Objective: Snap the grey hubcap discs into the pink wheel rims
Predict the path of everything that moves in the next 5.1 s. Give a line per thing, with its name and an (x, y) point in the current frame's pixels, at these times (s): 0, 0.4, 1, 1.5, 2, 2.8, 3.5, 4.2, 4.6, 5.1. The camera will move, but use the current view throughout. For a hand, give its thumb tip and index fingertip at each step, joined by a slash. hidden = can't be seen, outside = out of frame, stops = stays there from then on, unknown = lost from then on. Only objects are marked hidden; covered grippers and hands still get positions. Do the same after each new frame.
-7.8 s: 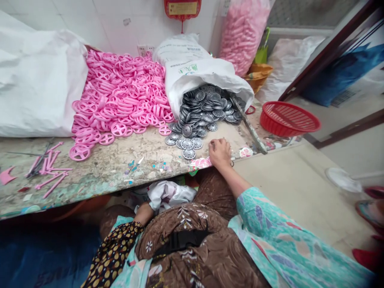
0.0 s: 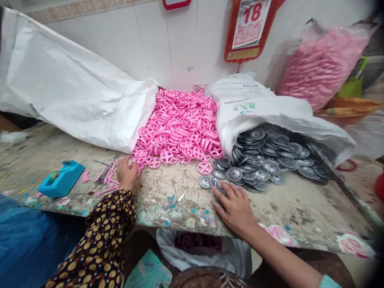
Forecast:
pink wheel rim: hidden hidden (186, 194) (189, 191) (190, 193) (202, 207) hidden hidden hidden hidden
grey hubcap disc: (215, 182) (222, 187) (222, 187) (205, 197) (206, 197) (203, 214) hidden hidden hidden hidden
pink wheel rim: hidden hidden hidden hidden hidden (194, 187) (198, 195) (202, 203) (204, 216) hidden
grey hubcap disc: hidden hidden hidden hidden hidden (234, 197) (234, 197) (210, 205) (205, 221) hidden
left hand: (136, 160)/(133, 155) (155, 153)/(148, 152) (179, 161)/(172, 157) (190, 204)/(189, 202) (191, 198)/(189, 190) (203, 211)/(203, 206) (186, 196)/(190, 190) (196, 201)/(197, 199) (204, 214)/(200, 210) (196, 261)/(203, 260)
right hand: (215, 201)/(212, 188) (196, 153)/(201, 138) (188, 159)/(192, 147) (211, 201)/(209, 195) (209, 206)/(204, 194) (205, 210)/(201, 206) (216, 238)/(210, 236) (217, 201)/(215, 200) (206, 214)/(203, 209) (224, 256)/(212, 248)

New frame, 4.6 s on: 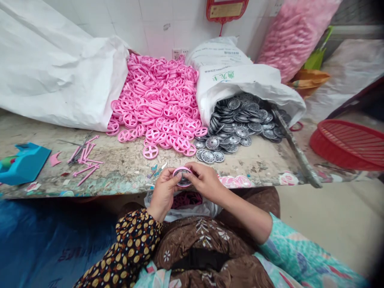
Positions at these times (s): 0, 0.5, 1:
left hand: (183, 174)/(179, 172) (180, 213)/(185, 211) (178, 219)/(175, 223)
right hand: (184, 174)/(182, 171) (202, 204)/(192, 201) (212, 220)/(206, 213)

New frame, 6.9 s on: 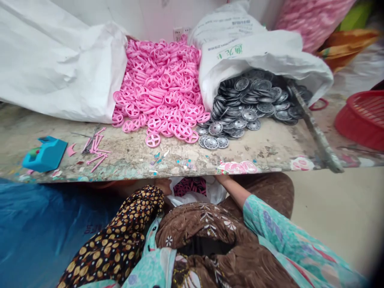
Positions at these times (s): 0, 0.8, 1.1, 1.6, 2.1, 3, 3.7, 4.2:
pink wheel rim: (153, 140) (153, 140) (153, 140) (154, 139) (152, 143) (188, 171) (170, 161) (167, 160)
grey hubcap disc: (211, 143) (211, 143) (211, 143) (208, 140) (220, 141) (188, 173) (171, 161) (167, 161)

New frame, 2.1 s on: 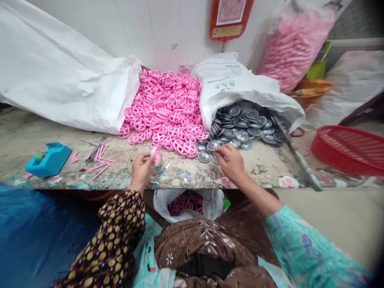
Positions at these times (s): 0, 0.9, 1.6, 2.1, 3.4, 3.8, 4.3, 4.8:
pink wheel rim: (155, 154) (188, 182) (171, 172) (168, 171) (175, 174) stops
grey hubcap disc: (217, 156) (187, 185) (170, 173) (167, 172) (177, 174) stops
left hand: (156, 155)/(154, 156) (190, 183)/(186, 180) (170, 170)/(168, 167) (167, 169)/(165, 166) (172, 179)/(171, 169) stops
right hand: (212, 153)/(211, 153) (191, 182)/(189, 179) (204, 168)/(200, 168) (203, 168)/(200, 168) (202, 170)/(200, 170) stops

